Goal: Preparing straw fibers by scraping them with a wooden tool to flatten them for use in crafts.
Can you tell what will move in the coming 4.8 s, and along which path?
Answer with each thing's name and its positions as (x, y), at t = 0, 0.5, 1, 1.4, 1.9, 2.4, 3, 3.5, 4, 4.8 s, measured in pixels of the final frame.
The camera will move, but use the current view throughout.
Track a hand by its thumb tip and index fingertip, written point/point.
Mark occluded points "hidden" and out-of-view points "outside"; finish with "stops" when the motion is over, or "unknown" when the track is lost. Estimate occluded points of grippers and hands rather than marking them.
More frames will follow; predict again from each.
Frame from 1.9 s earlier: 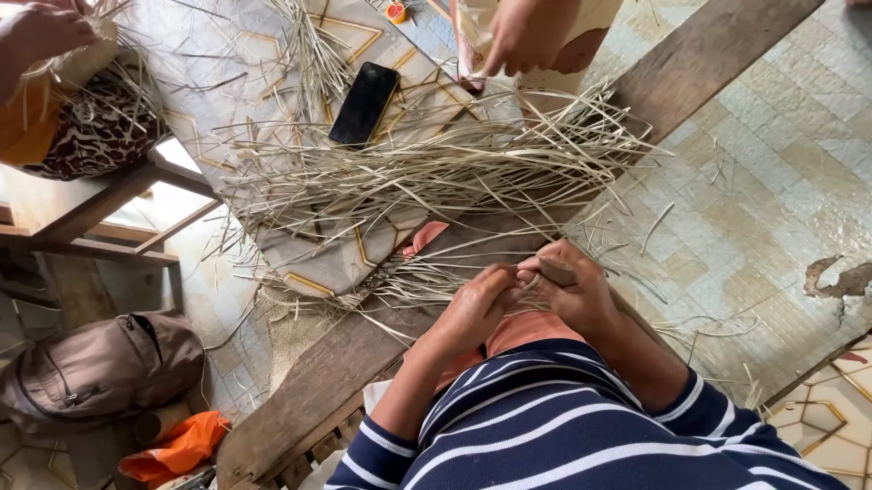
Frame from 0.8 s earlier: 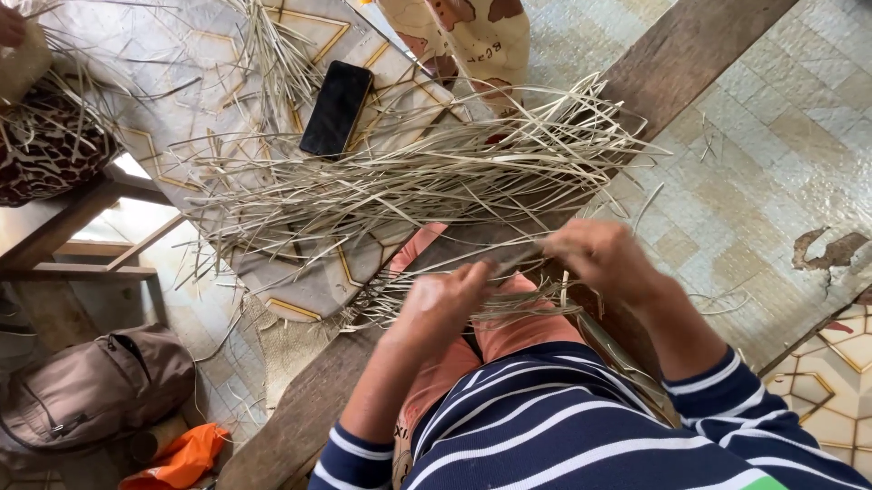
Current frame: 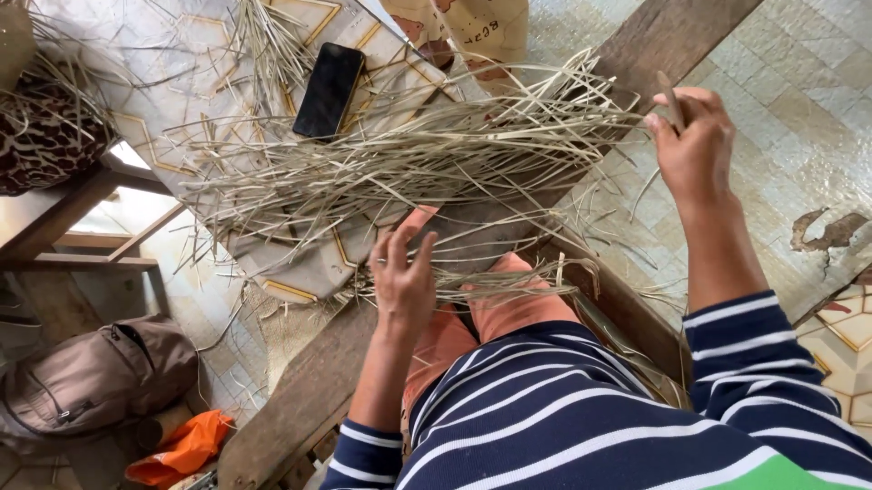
flat wooden scraping tool: (670, 103) (611, 278) (584, 287) (616, 299) (547, 300) (566, 308) (586, 299) (594, 296) (587, 281) (581, 276)
small bunch of straw strands: hidden hidden (486, 296) (529, 303) (478, 337) (448, 362) (464, 361) (461, 352) (461, 337) (464, 326)
left hand: (417, 253)/(431, 235) (445, 312)/(458, 295) (403, 330)/(417, 317) (493, 357)/(512, 350) (580, 407)/(587, 403) (523, 327)/(518, 319) (341, 323)/(315, 325) (322, 297)/(309, 303) (362, 281)/(354, 265) (441, 348)/(438, 363)
right hand: (652, 118)/(660, 101) (594, 286)/(602, 283) (577, 308)/(580, 302) (581, 306)/(587, 305) (509, 312)/(515, 308) (528, 328)/(522, 307) (559, 306)/(560, 305) (566, 292)/(562, 283) (557, 272)/(552, 263) (548, 267)/(547, 259)

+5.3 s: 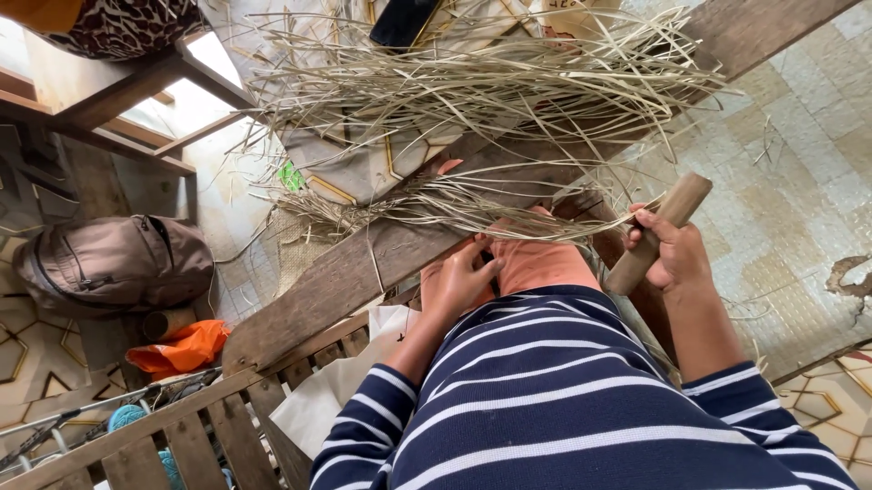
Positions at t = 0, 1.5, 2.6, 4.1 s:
flat wooden scraping tool: (658, 234) (616, 235) (650, 231) (670, 235)
small bunch of straw strands: (511, 233) (490, 263) (553, 244) (552, 227)
left hand: (503, 263)/(492, 241) (589, 312)/(590, 300) (555, 245)/(555, 234) (545, 244)/(550, 238)
right hand: (636, 214)/(634, 210) (597, 223)/(594, 215) (611, 228)/(621, 210) (649, 208)/(651, 217)

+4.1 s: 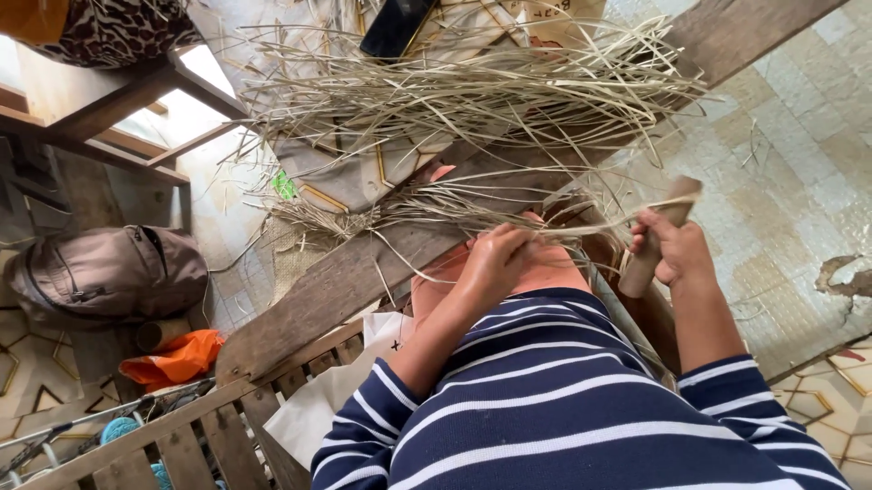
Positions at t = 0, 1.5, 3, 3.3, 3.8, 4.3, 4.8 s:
flat wooden scraping tool: (658, 238) (562, 220) (555, 224) (707, 116) (633, 138) (546, 207) (581, 225)
small bunch of straw strands: (542, 233) (512, 248) (496, 252) (519, 246) (527, 259) (503, 244) (530, 243)
left hand: (534, 250)/(540, 243) (547, 255)/(541, 262) (519, 261)/(511, 274) (505, 263)/(487, 284) (510, 277)/(499, 289) (480, 241)/(486, 226) (516, 258)/(518, 263)
right hand: (637, 212)/(639, 221) (546, 213)/(560, 220) (530, 212)/(548, 223) (693, 107)/(668, 119) (608, 140)/(604, 156) (520, 233)/(521, 228) (558, 215)/(554, 215)

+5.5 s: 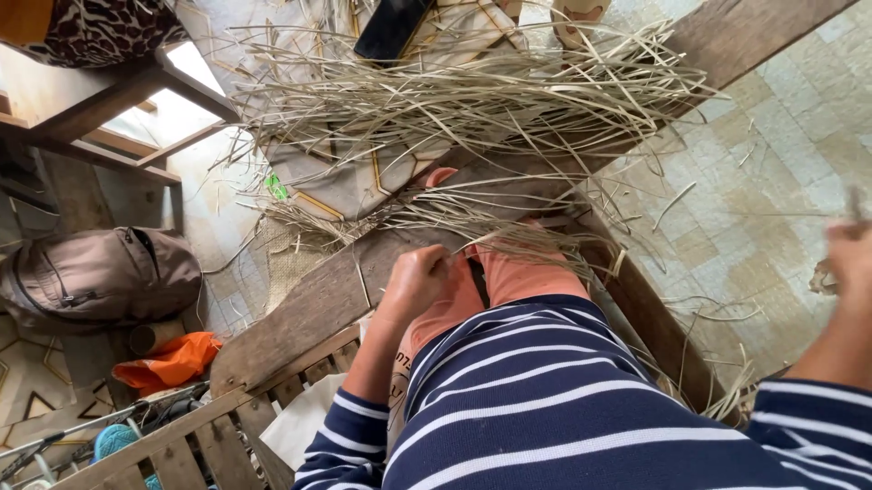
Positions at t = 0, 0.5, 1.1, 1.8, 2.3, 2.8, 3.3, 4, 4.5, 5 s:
flat wooden scraping tool: (854, 211) (589, 263) (655, 164) (559, 191) (557, 230) (599, 167) (602, 116) (579, 109) (500, 181) (462, 255)
small bunch of straw strands: (497, 234) (527, 252) (537, 253) (524, 252) (524, 252) (479, 233) (513, 245) (500, 255) (477, 264) (461, 273)
left hand: (451, 263)/(455, 259) (504, 261)/(508, 254) (506, 277)/(509, 275) (487, 270)/(503, 256) (514, 266)/(500, 279) (427, 265)/(419, 243) (472, 299)/(462, 306) (462, 307)/(456, 318) (458, 303)/(448, 311) (468, 281)/(464, 288)
right hand: (811, 219)/(815, 236) (567, 258)/(555, 264) (642, 164)/(645, 195) (550, 215)/(562, 239) (540, 235)/(542, 222) (570, 183)/(587, 192) (582, 136)/(601, 152) (559, 133)/(578, 151) (490, 216)/(510, 220) (457, 273)/(472, 268)

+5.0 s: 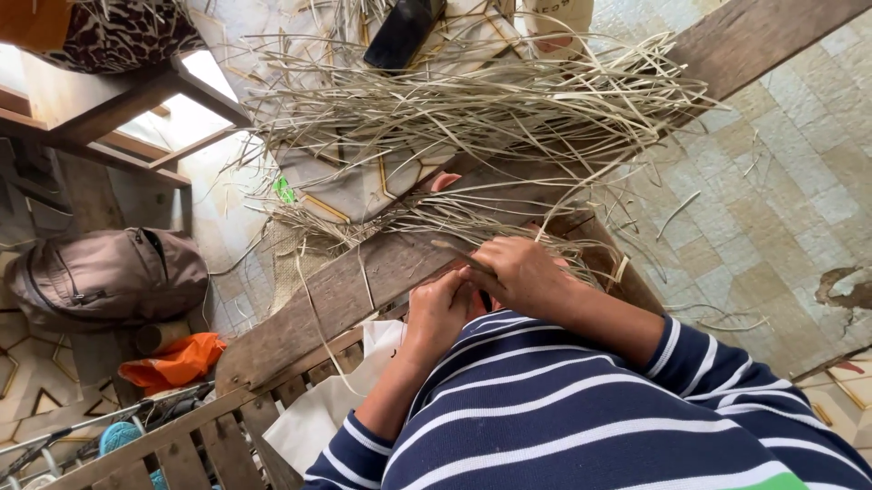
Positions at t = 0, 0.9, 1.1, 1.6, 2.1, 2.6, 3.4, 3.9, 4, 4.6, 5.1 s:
flat wooden scraping tool: (467, 259) (456, 251) (511, 154) (466, 235) (462, 232) (565, 116) (509, 145) (495, 184) (492, 192) (475, 239) (484, 228)
small bunch of straw strands: (466, 276) (476, 280) (491, 263) (477, 275) (481, 273) (482, 300) (476, 281) (457, 276) (466, 257) (461, 258) (481, 260)
left hand: (473, 285)/(468, 292) (460, 297)/(464, 294) (458, 314)/(456, 325) (477, 289)/(464, 310) (486, 282)/(479, 277) (451, 334)/(460, 340) (463, 318)/(468, 330) (458, 286)/(458, 289) (449, 287)/(449, 288) (459, 265)/(462, 255) (474, 282)/(476, 280)
right hand: (462, 276)/(477, 272) (458, 264)/(482, 266) (506, 178)/(531, 187) (465, 253)/(482, 252) (461, 242)/(485, 244) (564, 111)/(575, 144) (503, 165)/(525, 174) (460, 258)/(466, 254) (504, 197)/(504, 203) (458, 230)/(482, 249) (493, 217)/(512, 222)

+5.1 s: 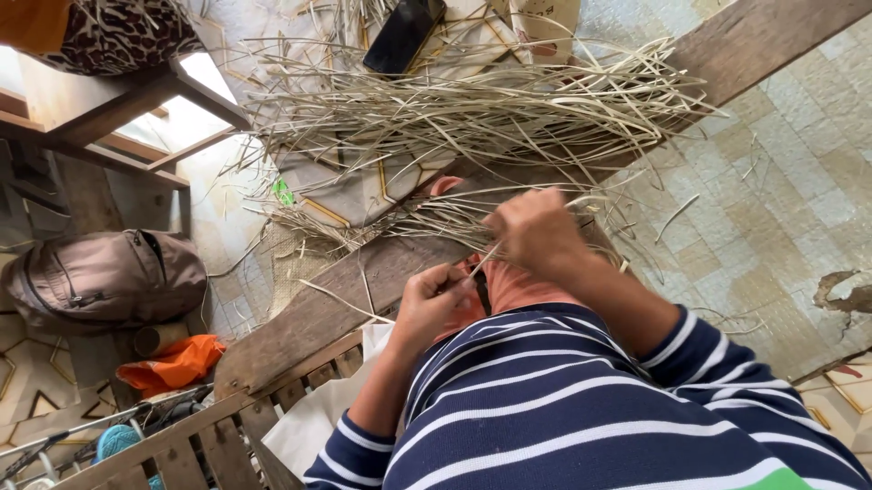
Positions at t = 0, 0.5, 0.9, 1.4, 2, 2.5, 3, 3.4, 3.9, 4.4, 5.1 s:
flat wooden scraping tool: (484, 232) (492, 222) (504, 221) (518, 221) (556, 266) (616, 280) (525, 244) (540, 265) (577, 269) (630, 285) (589, 227)
small bunch of straw strands: (481, 264) (496, 259) (501, 247) (475, 230) (502, 227) (501, 244) (477, 221) (488, 249) (486, 253) (481, 257) (544, 255)
left hand: (474, 286)/(476, 284) (488, 277)/(491, 267) (471, 273)/(473, 266) (457, 253)/(460, 243) (499, 227)/(511, 191) (424, 184)/(443, 192) (456, 202)/(478, 215) (434, 194)/(457, 208) (385, 183)/(405, 198) (295, 190)/(312, 199) (530, 257)/(532, 249)
right hand: (493, 221)/(512, 226) (494, 237)/(510, 238) (594, 149)/(611, 172) (536, 242)/(535, 232) (553, 297)/(571, 299) (618, 308)/(615, 300) (512, 275)/(522, 279) (530, 296)/(539, 305) (553, 294)/(563, 302) (606, 308)/(613, 313) (554, 237)/(553, 216)

